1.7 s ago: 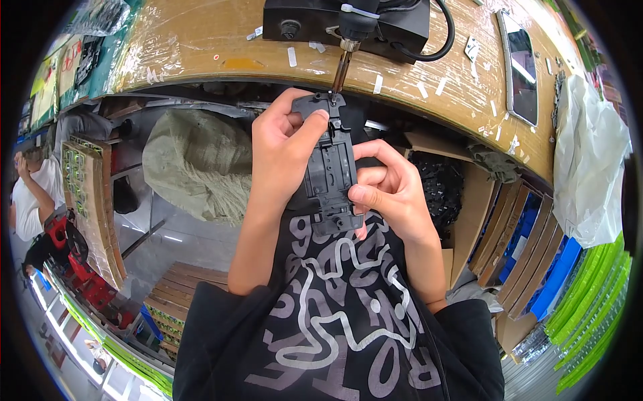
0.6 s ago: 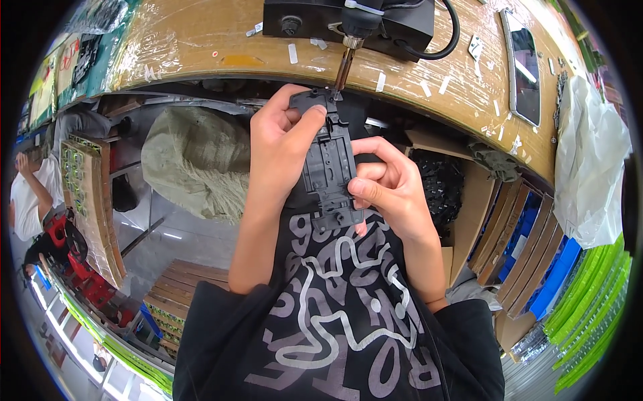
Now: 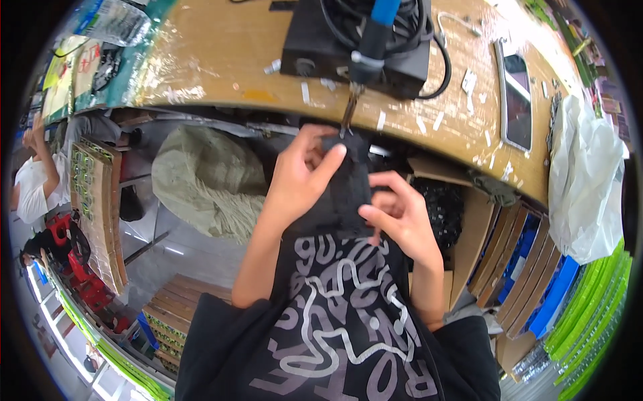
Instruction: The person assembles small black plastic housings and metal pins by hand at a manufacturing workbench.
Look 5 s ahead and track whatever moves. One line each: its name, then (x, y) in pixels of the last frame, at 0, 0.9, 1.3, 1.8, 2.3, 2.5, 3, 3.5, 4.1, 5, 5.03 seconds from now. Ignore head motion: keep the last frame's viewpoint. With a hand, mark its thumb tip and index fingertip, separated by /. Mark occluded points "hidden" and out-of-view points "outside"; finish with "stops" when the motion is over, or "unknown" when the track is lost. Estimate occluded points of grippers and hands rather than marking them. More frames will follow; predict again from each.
black plastic housing: hidden outside outside (240, 159) (371, 211) (379, 218) (383, 227) (373, 234) (364, 234) (342, 199) (343, 199)
small metal pin: hidden hidden hidden hidden (456, 184) (416, 206) (412, 209) (399, 218) (384, 211) hidden hidden
left hand: (336, 151)/(328, 138) outside outside (250, 158)/(236, 127) (374, 227)/(363, 205) (381, 234)/(374, 212) (378, 239)/(380, 220) (369, 247)/(373, 225) (361, 247)/(357, 227) (344, 157)/(340, 159) (345, 155)/(340, 156)
right hand: (366, 210)/(369, 187) (504, 213)/(502, 204) (550, 75)/(549, 73) (561, 79)/(558, 75) (454, 189)/(465, 178) (421, 212)/(430, 201) (413, 212)/(421, 206) (400, 219)/(409, 215) (387, 214)/(388, 205) (362, 220)/(361, 190) (361, 222)/(361, 191)

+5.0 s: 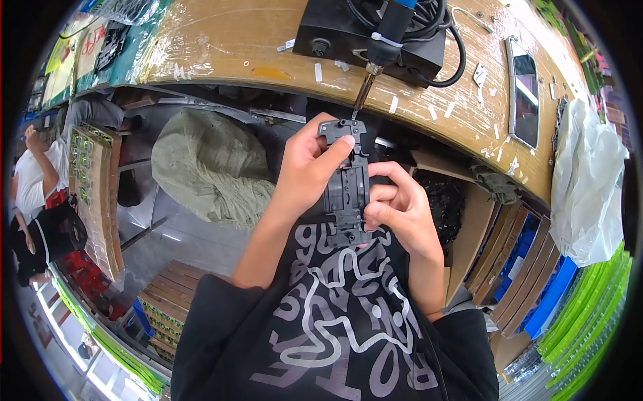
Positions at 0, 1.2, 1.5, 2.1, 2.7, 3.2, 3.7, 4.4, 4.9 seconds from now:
left hand: (350, 137)/(345, 139) (348, 133)/(343, 134) (346, 131)/(343, 135) (345, 131)/(343, 130) (345, 128)/(345, 128) (342, 122)/(346, 121) (258, 16)/(253, 17) outside outside

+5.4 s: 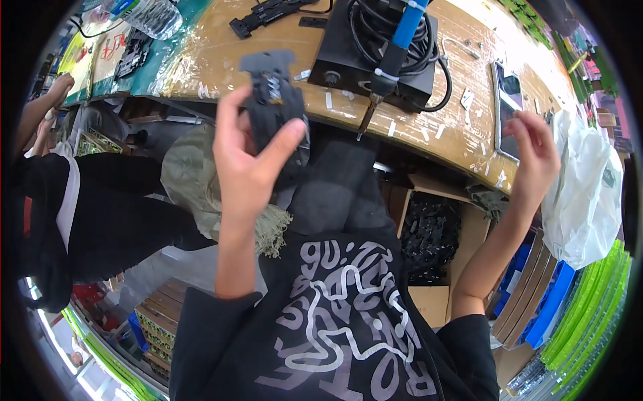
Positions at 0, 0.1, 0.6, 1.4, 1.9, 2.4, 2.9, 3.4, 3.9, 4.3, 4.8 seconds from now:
black plastic housing: (276, 115) (307, 152) (376, 211) (377, 215) (375, 215) (374, 216) (339, 228) (343, 200) (344, 197) stops
small metal pin: hidden hidden (412, 186) (405, 191) (403, 193) (401, 192) (382, 205) hidden hidden hidden hidden
left hand: (300, 125)/(267, 88) (328, 169)/(300, 120) (375, 234)/(382, 192) (370, 238)/(382, 196) (371, 237)/(384, 196) (367, 238)/(380, 199) (362, 205)/(373, 205) (344, 163)/(345, 160) (346, 158)/(346, 153) stops
right hand: (518, 125)/(518, 113) (485, 142)/(487, 130) (420, 188)/(427, 156) (415, 190)/(423, 158) (414, 191)/(422, 171) (410, 190)/(417, 175) (390, 205)/(387, 195) (366, 205)/(359, 190) stops

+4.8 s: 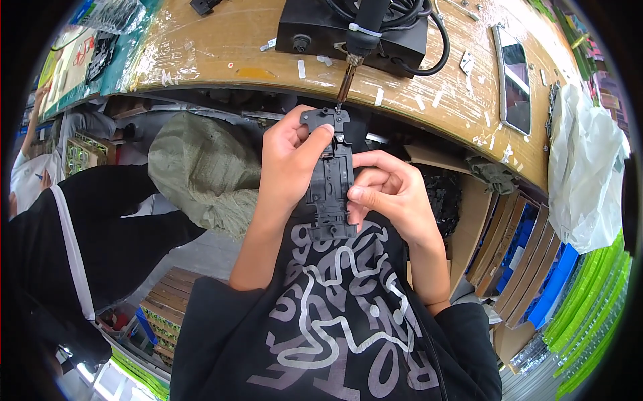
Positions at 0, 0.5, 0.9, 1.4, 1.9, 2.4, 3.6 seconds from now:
black plastic housing: (330, 174) (329, 173) (329, 167) (331, 168) (331, 167) (355, 162) hidden
left hand: (329, 127)/(331, 124) (328, 126)/(332, 123) (328, 122)/(332, 118) (329, 121)/(333, 113) (329, 121)/(333, 113) (307, 112)/(304, 109) (220, 23)/(211, 26)

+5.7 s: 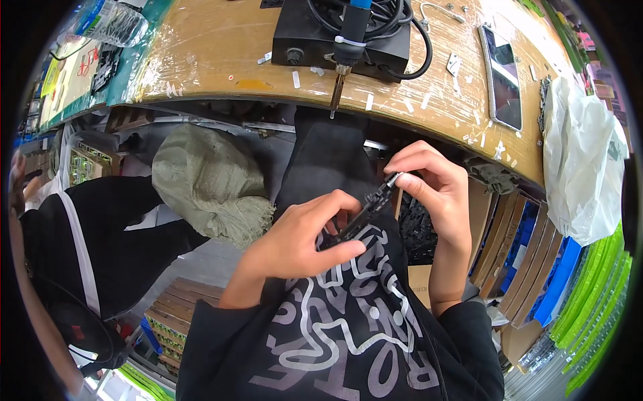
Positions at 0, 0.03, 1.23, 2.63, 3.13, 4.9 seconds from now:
black plastic housing: (364, 215) (364, 213) (332, 176) (326, 169) (327, 166) (326, 178)
left hand: (350, 228)/(349, 204) (349, 222)/(351, 202) (327, 137)/(328, 130) (325, 130)/(325, 127) (324, 126)/(324, 122) (324, 137)/(326, 130)
right hand: (397, 182)/(391, 173) (395, 184)/(390, 175) (348, 207)/(343, 182) (346, 193)/(338, 172) (347, 188)/(340, 167) (345, 202)/(341, 178)

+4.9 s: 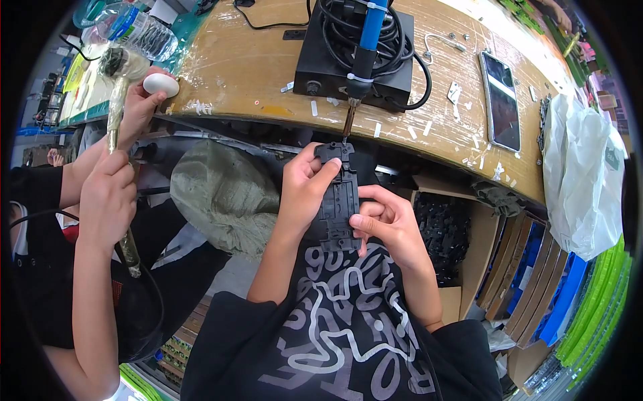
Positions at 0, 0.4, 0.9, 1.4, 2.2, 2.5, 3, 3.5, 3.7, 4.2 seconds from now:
black plastic housing: outside outside outside outside outside outside outside (248, 65) (349, 159) (391, 220)
small metal pin: hidden hidden hidden hidden hidden hidden hidden hidden (494, 145) (431, 196)
left hand: (337, 161)/(339, 155) (337, 158)/(340, 154) (336, 159)/(338, 154) (337, 154)/(339, 148) outside outside outside (249, 88)/(258, 80) (347, 187)/(345, 168) (379, 238)/(380, 222)
right hand: (353, 219)/(351, 198) (353, 216)/(351, 198) (352, 215)/(347, 197) (353, 209)/(348, 191) (457, 232)/(462, 233) (467, 231)/(468, 230) (537, 114)/(534, 113) (535, 120)/(535, 116) (501, 149)/(504, 143) (439, 201)/(444, 191)

